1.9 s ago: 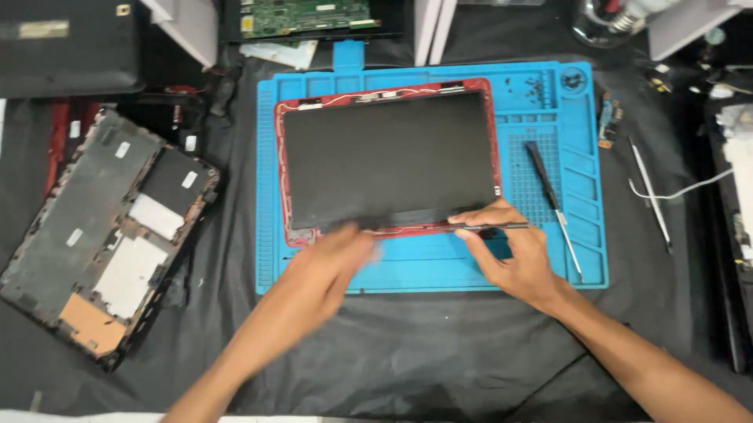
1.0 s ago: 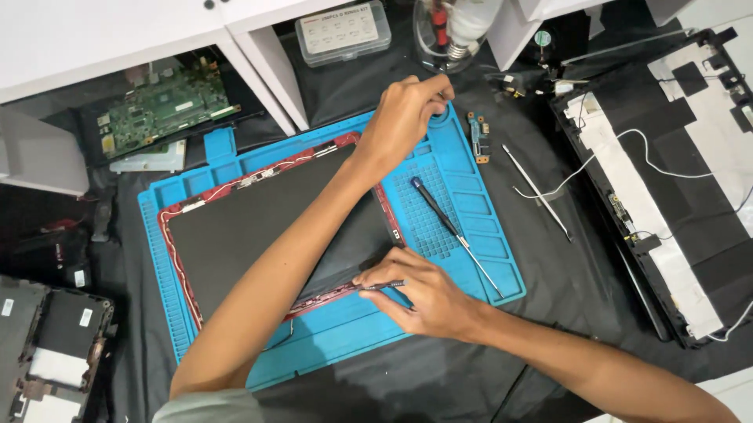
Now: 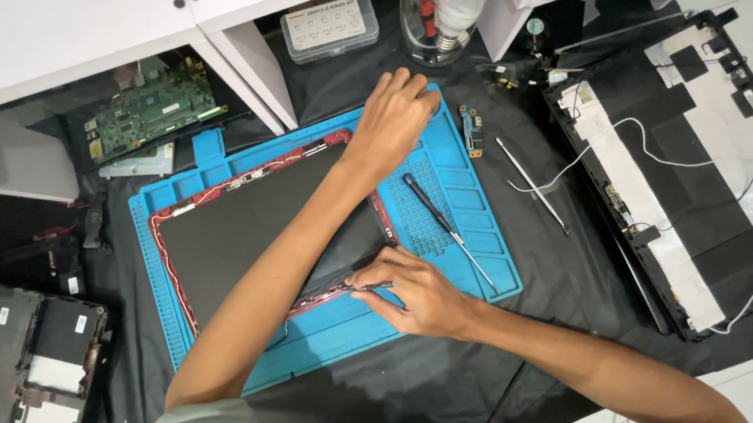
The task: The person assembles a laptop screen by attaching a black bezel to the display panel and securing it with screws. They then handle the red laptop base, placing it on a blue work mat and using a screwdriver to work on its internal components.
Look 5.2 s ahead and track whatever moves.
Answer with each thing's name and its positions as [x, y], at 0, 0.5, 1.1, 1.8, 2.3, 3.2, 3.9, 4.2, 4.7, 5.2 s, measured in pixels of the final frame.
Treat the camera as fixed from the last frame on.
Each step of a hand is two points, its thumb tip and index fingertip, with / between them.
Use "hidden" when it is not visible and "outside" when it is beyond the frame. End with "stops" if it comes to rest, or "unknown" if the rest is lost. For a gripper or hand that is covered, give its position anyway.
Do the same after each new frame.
dark metal tweezers: [369, 286] [369, 285] [368, 288] [377, 275] [378, 300] [382, 293] [374, 292] [375, 290] [379, 289] [396, 253]
left hand: [424, 111]/[425, 107] [434, 107]/[430, 104] [416, 103]/[420, 96] [266, 305]/[265, 288] [260, 346]/[269, 313] [274, 334]/[282, 308] [299, 332]/[298, 296] [305, 336]/[303, 299] [312, 336]/[312, 298] [319, 329]/[323, 289]
right hand: [357, 299]/[363, 284] [358, 299]/[363, 282] [358, 301]/[362, 285] [355, 289]/[358, 275] [361, 294]/[356, 295] [361, 290]/[356, 288] [356, 297]/[356, 290] [356, 295]/[359, 287] [362, 293]/[359, 283] [379, 271]/[380, 255]

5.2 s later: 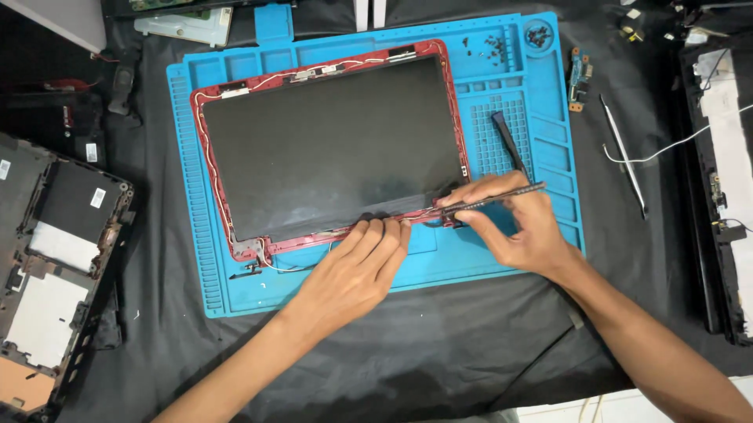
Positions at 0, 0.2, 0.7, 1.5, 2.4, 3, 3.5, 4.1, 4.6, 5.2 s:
dark metal tweezers: [488, 200] [481, 211] [482, 217] [511, 191] [500, 238] [500, 223] [500, 228] [567, 164] [535, 181] [496, 201]
gray laptop bottom case with foil patches: [49, 270] [49, 270] [49, 270] [49, 270] [49, 270] [49, 270] [49, 270] [49, 270] [49, 270] [15, 281]
left hand: [380, 260]/[398, 219] [383, 258]/[401, 217] [384, 262]/[401, 219] [397, 254]/[411, 221] [398, 250]/[419, 216] [398, 250]/[418, 215] [399, 251]/[414, 218] [399, 250]/[430, 216] [212, 254]/[195, 225] [72, 262]/[28, 251]
right hand: [460, 215]/[472, 197] [454, 224]/[469, 207] [455, 227]/[467, 210] [480, 205]/[496, 186] [468, 228]/[478, 221] [467, 225]/[484, 213] [471, 224]/[482, 215] [549, 175]/[557, 148] [484, 183]/[498, 168] [82, 213]/[43, 191]

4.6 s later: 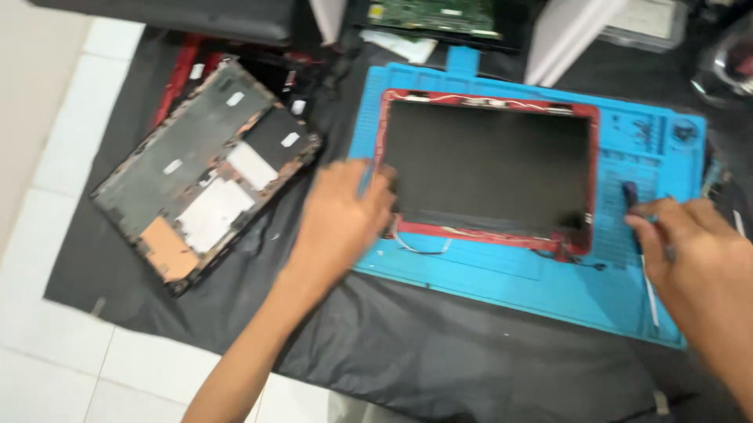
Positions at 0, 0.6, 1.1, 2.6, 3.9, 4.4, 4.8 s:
black Acer screen bezel: hidden hidden hidden [475, 53] [445, 77] [443, 77] [436, 71]
dark metal tweezers: [691, 235] [663, 241] stops
gray laptop bottom case with foil patches: [206, 174] [218, 185] [205, 171] [192, 181] stops
left hand: [390, 205]/[395, 178] [291, 177]/[276, 158] [262, 167]/[255, 151] [319, 148]/[337, 145] [320, 152]/[335, 152] [317, 151]/[331, 150] [313, 148]/[327, 148]
right hand: [633, 224]/[649, 216] [309, 147]/[294, 124] [307, 204]/[289, 183] [467, 275]/[464, 246] [423, 258]/[402, 230] [413, 231]/[404, 225] [415, 251]/[402, 234]

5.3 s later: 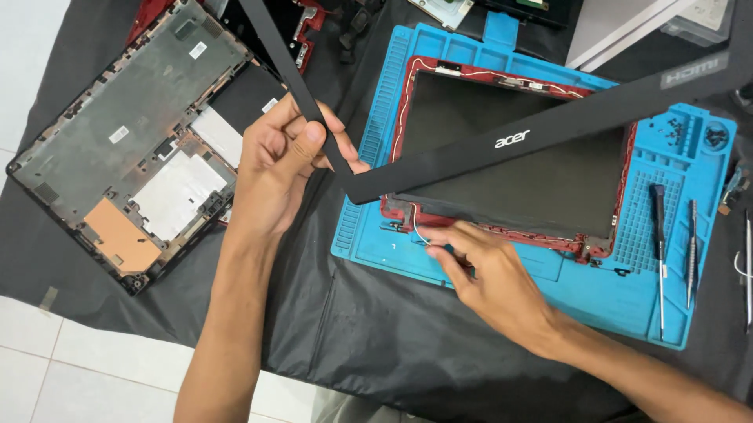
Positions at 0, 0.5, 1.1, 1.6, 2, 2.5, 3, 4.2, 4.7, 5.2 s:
black Acer screen bezel: [488, 38] [486, 37] [475, 39] [547, 144] [523, 126] stops
left hand: [320, 126]/[334, 124] [321, 126]/[335, 127] [318, 125]/[332, 124] [365, 148]/[374, 156] [406, 107]/[419, 111] [388, 205]/[403, 192] [373, 230]/[408, 217] [367, 235]/[409, 221] [381, 242]/[405, 223] [399, 237]/[406, 224]
right hand: [432, 255]/[423, 231] [430, 270]/[416, 233] [434, 267]/[415, 232] [438, 274]/[425, 236] [443, 273]/[424, 231] [443, 273]/[420, 234] [433, 262]/[422, 236] [435, 258]/[426, 238] [451, 256]/[436, 232] [465, 278]/[441, 235]

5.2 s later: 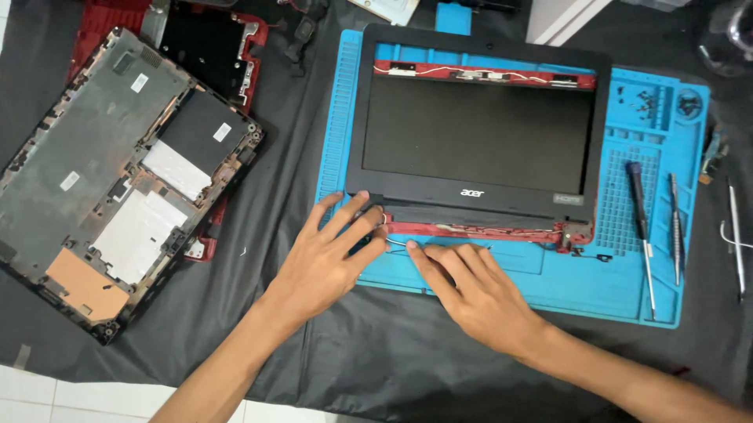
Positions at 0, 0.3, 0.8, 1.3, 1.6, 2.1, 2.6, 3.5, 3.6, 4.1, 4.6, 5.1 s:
black Acer screen bezel: [479, 122] [479, 122] [479, 122] [480, 124] [477, 120] [508, 97] [496, 142] [487, 153] [486, 153] [487, 150] [480, 141] [482, 139]
left hand: [372, 251]/[377, 237] [381, 250]/[384, 233] [387, 248]/[385, 232] [370, 252]/[378, 229] [371, 249]/[377, 228] [373, 249]/[383, 231] [377, 243]/[385, 228] [374, 246]/[377, 214] [374, 246]/[377, 214] [372, 247]/[378, 213] [373, 240]/[382, 210] [372, 238]/[383, 209]
right hand: [447, 284]/[415, 244] [460, 290]/[432, 251] [465, 296]/[444, 253] [494, 221]/[490, 181] [494, 216]/[484, 178] [520, 216]/[506, 171] [496, 244]/[482, 206] [493, 248]/[478, 209] [492, 249]/[478, 211] [493, 249]/[479, 212] [628, 223]/[629, 199] [594, 227]/[608, 197]

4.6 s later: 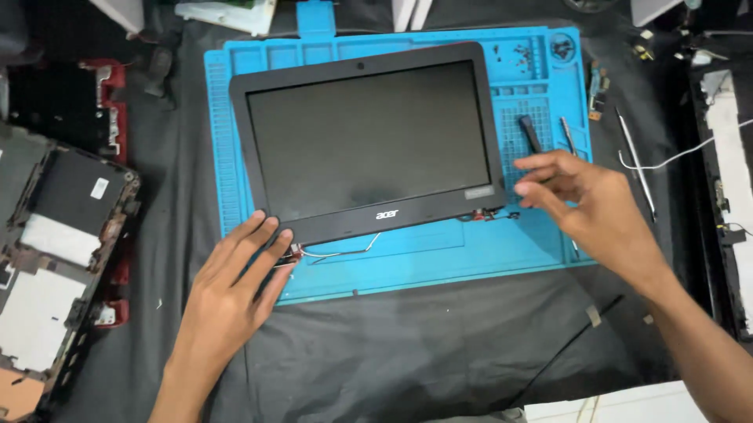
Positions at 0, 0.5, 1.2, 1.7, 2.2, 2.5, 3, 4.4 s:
laptop display panel in red lid: [368, 145] [371, 142] [381, 138] [380, 143] [377, 141] [369, 123] [370, 117] [374, 148]
black Acer screen bezel: [368, 143] [371, 140] [381, 136] [380, 143] [378, 141] [369, 123] [370, 124] [373, 156]
left hand: [289, 266]/[287, 235] [288, 265]/[289, 234] [296, 267]/[289, 233] [379, 123]/[364, 104] [461, 33]/[443, 38] [499, 2]/[479, 15] [555, 95]/[586, 74] [599, 129]/[609, 105]
right hand: [524, 188]/[521, 164] [500, 198]/[507, 166] [500, 186]/[506, 193] [498, 193]/[514, 205] [496, 193]/[512, 205] [495, 197]/[519, 206] [500, 160]/[502, 138] [537, 165]/[537, 139]

